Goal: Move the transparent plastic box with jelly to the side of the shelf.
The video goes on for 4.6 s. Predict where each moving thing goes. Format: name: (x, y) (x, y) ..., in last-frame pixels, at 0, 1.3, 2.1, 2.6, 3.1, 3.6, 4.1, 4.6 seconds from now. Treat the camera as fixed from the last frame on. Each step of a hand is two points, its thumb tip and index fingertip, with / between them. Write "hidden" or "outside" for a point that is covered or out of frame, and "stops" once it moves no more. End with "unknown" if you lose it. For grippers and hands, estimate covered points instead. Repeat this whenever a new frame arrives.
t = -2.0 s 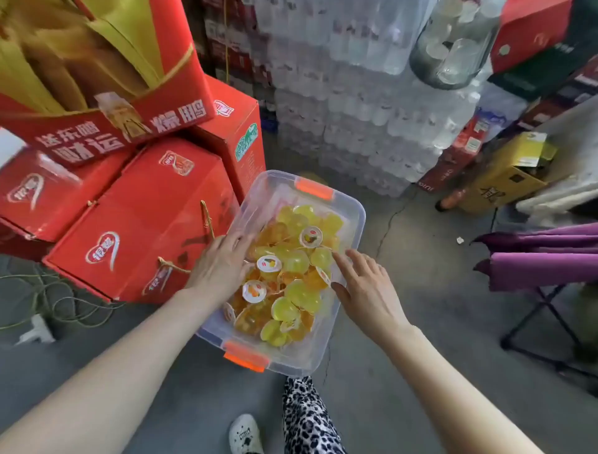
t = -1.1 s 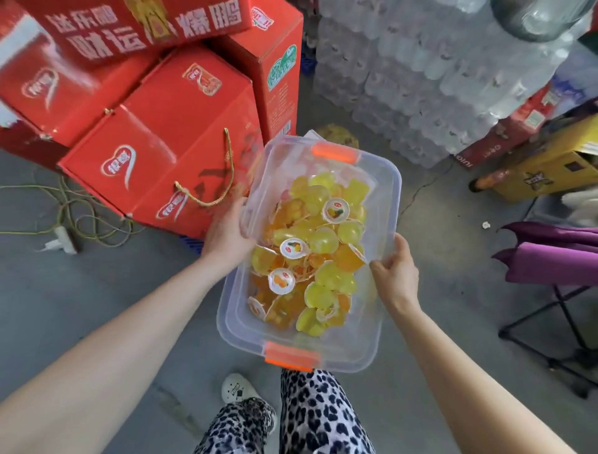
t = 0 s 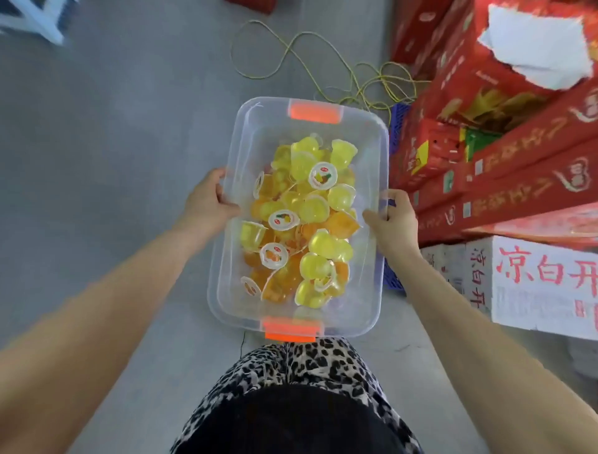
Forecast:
transparent plastic box with orange latches: (299, 220) outside outside outside outside outside outside outside
yellow jelly cup: (322, 176) outside outside outside outside outside outside outside
yellow jelly cup: (283, 220) outside outside outside outside outside outside outside
left hand: (235, 211)/(233, 176) outside outside outside outside outside outside outside
right hand: (366, 211)/(379, 197) outside outside outside outside outside outside outside

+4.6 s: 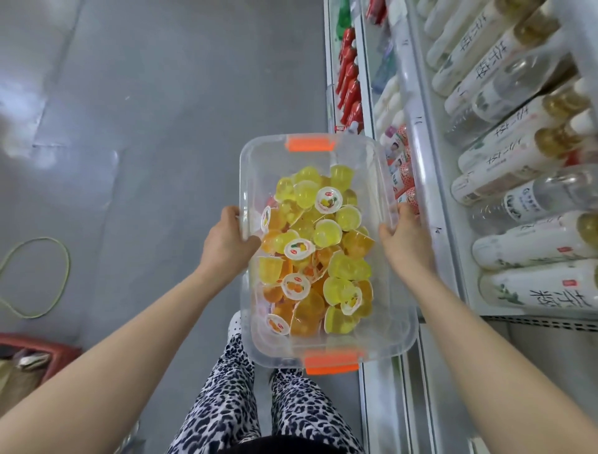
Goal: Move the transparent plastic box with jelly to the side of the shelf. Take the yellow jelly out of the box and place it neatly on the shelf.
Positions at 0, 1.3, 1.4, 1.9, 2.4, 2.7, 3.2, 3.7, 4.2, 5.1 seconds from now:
yellow jelly cup: (328, 200) (339, 200) (347, 203) (439, 280) outside hidden outside outside outside outside
yellow jelly cup: hidden (309, 193) (306, 199) (342, 219) (524, 387) outside outside outside outside outside
left hand: (255, 237)/(244, 215) (312, 207)/(312, 184) (306, 213)/(308, 192) (342, 254)/(355, 205) outside/(577, 425) outside outside outside outside outside
right hand: (386, 224)/(392, 210) (328, 210)/(342, 188) (337, 211)/(349, 189) (411, 279)/(452, 259) outside unknown

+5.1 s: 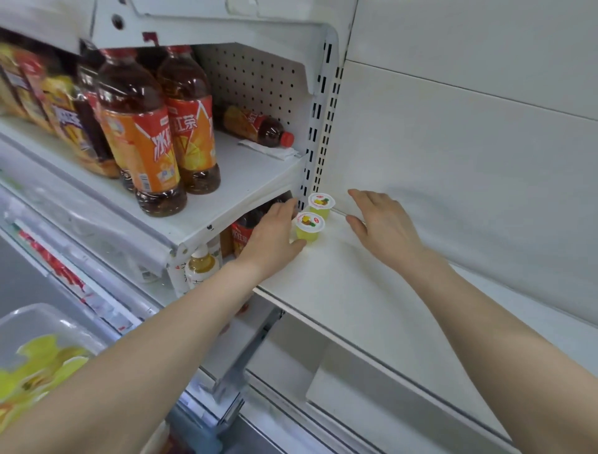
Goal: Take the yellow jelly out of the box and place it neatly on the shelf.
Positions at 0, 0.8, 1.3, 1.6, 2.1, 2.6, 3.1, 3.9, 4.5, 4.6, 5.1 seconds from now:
yellow jelly cup: hidden hidden hidden hidden (77, 397) (88, 413) (176, 407) (305, 258) (295, 246) stops
yellow jelly cup: outside outside outside outside outside (2, 445) (57, 420) (236, 301) (252, 273) (260, 269) (274, 263)
left hand: (304, 240)/(294, 198) (70, 378)/(87, 328) outside outside outside/(25, 430) outside/(12, 416) (51, 448)/(65, 390) (247, 318)/(240, 276) (264, 286)/(255, 254) (271, 282)/(262, 251) (285, 279)/(271, 242)
right hand: (353, 220)/(356, 195) (180, 390)/(207, 338) (53, 440)/(54, 400) (58, 411)/(20, 405) (80, 409)/(67, 382) (57, 435)/(86, 395) (131, 440)/(169, 383) (295, 272)/(304, 252) (282, 261)/(293, 238) (287, 250)/(295, 235) (332, 230)/(335, 219)

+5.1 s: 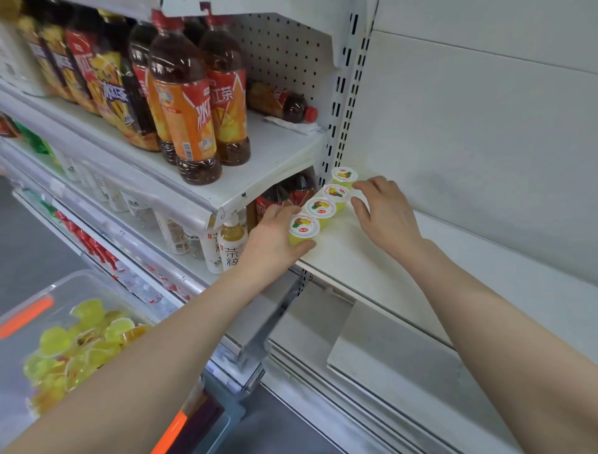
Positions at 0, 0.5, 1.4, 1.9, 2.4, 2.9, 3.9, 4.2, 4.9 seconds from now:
yellow jelly cup: hidden hidden hidden hidden (141, 391) (144, 391) (136, 380) (134, 387) (201, 333)
yellow jelly cup: hidden hidden hidden hidden hidden hidden hidden (95, 358) (132, 353)
left hand: (314, 243)/(300, 210) (293, 240)/(287, 198) (57, 396)/(61, 366) (47, 408)/(51, 384) (89, 366)/(94, 339) (98, 363)/(99, 340) (93, 366)/(85, 353) (88, 393)/(96, 358) (128, 384)/(139, 332)
right hand: (358, 199)/(360, 189) (353, 211)/(359, 194) (153, 381)/(165, 348) (128, 383)/(134, 353) (132, 384)/(135, 355) (153, 395)/(144, 373) (139, 395)/(145, 377) (133, 402)/(145, 386) (194, 344)/(215, 331)

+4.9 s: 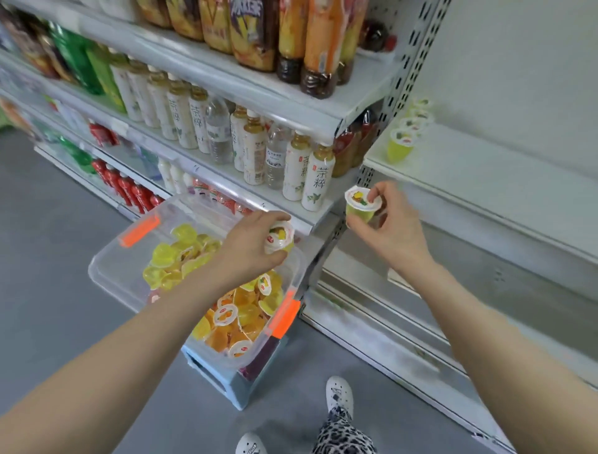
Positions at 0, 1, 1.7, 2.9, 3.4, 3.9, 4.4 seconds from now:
yellow jelly cup: (362, 204) (472, 125) (480, 105) stops
yellow jelly cup: (278, 237) (442, 144) (451, 125) (449, 135) stops
left hand: (286, 255)/(287, 219) (460, 152)/(450, 121) (468, 130)/(460, 106) (435, 128)/(429, 115) (437, 121)/(427, 108) (434, 115)/(425, 106) (437, 122)/(425, 103)
right hand: (350, 216)/(370, 204) (463, 133)/(470, 119) (465, 146)/(468, 122) (446, 144)/(459, 127) (439, 103)/(437, 91) (425, 110)/(428, 100) (451, 113)/(451, 106)

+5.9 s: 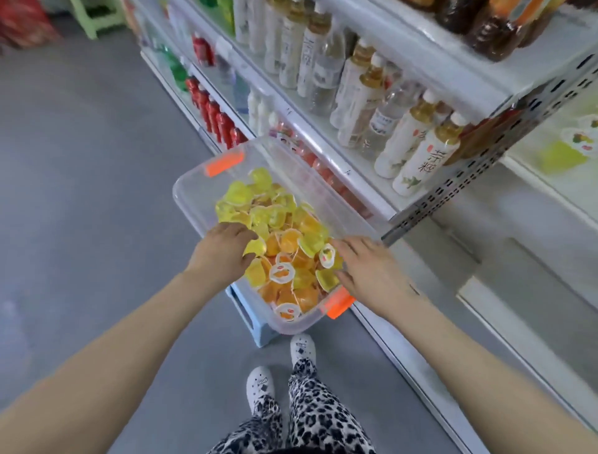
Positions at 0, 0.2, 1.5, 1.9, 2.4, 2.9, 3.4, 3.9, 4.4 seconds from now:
yellow jelly cup: hidden (307, 244) (326, 236) (379, 258) outside outside outside outside outside
yellow jelly cup: hidden hidden (278, 213) (321, 219) (529, 233) (597, 197) outside outside outside
left hand: (252, 254)/(253, 237) (252, 253)/(250, 241) (279, 228)/(275, 205) (332, 233)/(334, 211) (528, 259)/(539, 213) outside/(597, 174) outside outside outside
right hand: (340, 276)/(337, 248) (324, 254)/(308, 240) (321, 245)/(326, 229) (366, 268)/(380, 254) outside outside outside outside outside

